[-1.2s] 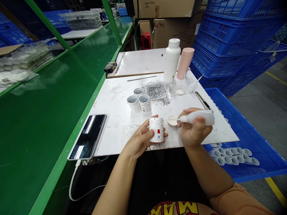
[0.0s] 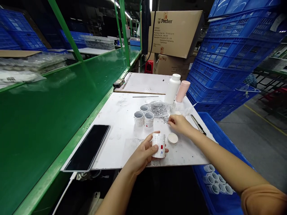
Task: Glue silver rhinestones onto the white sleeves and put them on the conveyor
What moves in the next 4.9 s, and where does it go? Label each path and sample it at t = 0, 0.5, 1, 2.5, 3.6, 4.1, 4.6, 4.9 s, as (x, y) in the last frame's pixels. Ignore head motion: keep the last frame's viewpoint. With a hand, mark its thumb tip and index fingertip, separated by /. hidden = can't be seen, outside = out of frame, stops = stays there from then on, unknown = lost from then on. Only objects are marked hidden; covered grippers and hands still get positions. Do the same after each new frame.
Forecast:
tiny silver rhinestone: hidden hidden hidden (172, 135) (178, 132) (164, 143) (165, 145) (166, 146)
left hand: (160, 145)/(160, 133) (161, 146)/(160, 133) (162, 146)/(160, 133) (162, 146)/(161, 133) (162, 147)/(158, 130) (162, 151)/(156, 130) (163, 153)/(157, 132) (164, 155)/(157, 132)
right hand: (170, 123)/(170, 124) (171, 126)/(171, 127) (174, 127)/(173, 129) (175, 136)/(174, 138) (178, 131)/(180, 133) (164, 140)/(165, 143) (164, 142)/(168, 145) (165, 143)/(169, 145)

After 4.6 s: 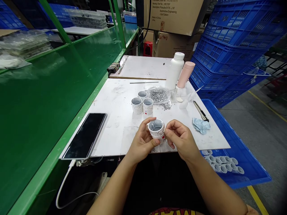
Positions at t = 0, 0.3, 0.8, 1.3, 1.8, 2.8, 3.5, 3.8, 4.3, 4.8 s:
left hand: (162, 141)/(155, 119) (163, 142)/(156, 120) (163, 142)/(157, 121) (159, 137)/(155, 117) (152, 136)/(160, 124) (151, 129)/(155, 121) stops
right hand: (164, 130)/(167, 132) (164, 130)/(168, 132) (165, 131)/(169, 132) (170, 128)/(172, 129) (158, 148)/(157, 121) (171, 114)/(171, 116) (177, 122)/(171, 120) (175, 121)/(174, 122) (178, 119)/(177, 120) (179, 119)/(175, 121)

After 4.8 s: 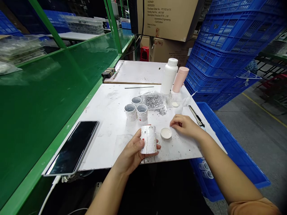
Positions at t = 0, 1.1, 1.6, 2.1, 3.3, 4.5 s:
tiny silver rhinestone: hidden (165, 130) (165, 131) (165, 130) (153, 133) (156, 134)
left hand: (146, 140)/(150, 128) (148, 141)/(152, 129) (148, 142)/(152, 129) (149, 142)/(153, 129) (140, 130)/(150, 131) (144, 131)/(153, 128)
right hand: (174, 126)/(171, 128) (169, 131)/(168, 133) (169, 131)/(167, 134) (168, 131)/(167, 134) (157, 131)/(156, 136) (158, 133)/(160, 133)

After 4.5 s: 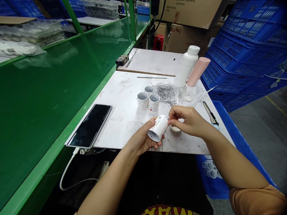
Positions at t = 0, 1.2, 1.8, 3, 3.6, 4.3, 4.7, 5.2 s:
left hand: (155, 119)/(163, 118) (154, 120)/(161, 114) (158, 121)/(161, 114) (156, 122)/(161, 112) (155, 122)/(158, 112) stops
right hand: (169, 122)/(172, 122) (166, 122)/(173, 120) (168, 120)/(174, 121) (169, 121)/(169, 120) (177, 106)/(174, 107) (173, 109)/(173, 111) (182, 115)/(178, 118) (182, 115)/(181, 117)

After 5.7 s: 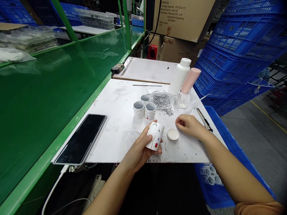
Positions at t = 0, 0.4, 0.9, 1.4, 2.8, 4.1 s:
white cylindrical sleeve with red mark: (155, 136) (155, 136) (155, 137) (155, 136) (161, 147) (165, 148)
tiny silver rhinestone: (176, 124) (176, 124) (175, 125) (170, 131) (173, 146) (176, 150)
left hand: (152, 134)/(155, 122) (152, 134)/(155, 122) (153, 134)/(156, 122) (153, 135)/(156, 121) (162, 158)/(155, 124) (162, 160)/(162, 132)
right hand: (179, 125)/(177, 126) (179, 124)/(178, 126) (178, 126)/(178, 127) (175, 132)/(174, 135) (173, 147)/(172, 149) (175, 150)/(181, 153)

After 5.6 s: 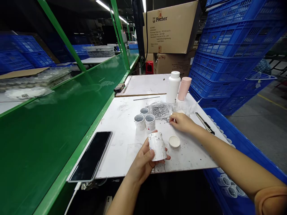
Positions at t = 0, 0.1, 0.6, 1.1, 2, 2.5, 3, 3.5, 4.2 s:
tiny silver rhinestone: hidden hidden hidden (173, 128) (175, 138) (173, 140) (173, 140) (173, 135) (166, 140)
left hand: (155, 150)/(155, 133) (155, 150)/(155, 133) (156, 149)/(156, 133) (157, 151)/(156, 132) (157, 152)/(158, 133) (157, 152)/(158, 133) (157, 153)/(158, 133) (155, 147)/(158, 134) (150, 138)/(161, 143)
right hand: (172, 123)/(171, 124) (172, 123)/(171, 125) (174, 126)/(172, 127) (175, 128)/(174, 130) (179, 138)/(178, 140) (178, 141)/(177, 144) (178, 141)/(177, 144) (176, 135)/(175, 137) (170, 140)/(170, 144)

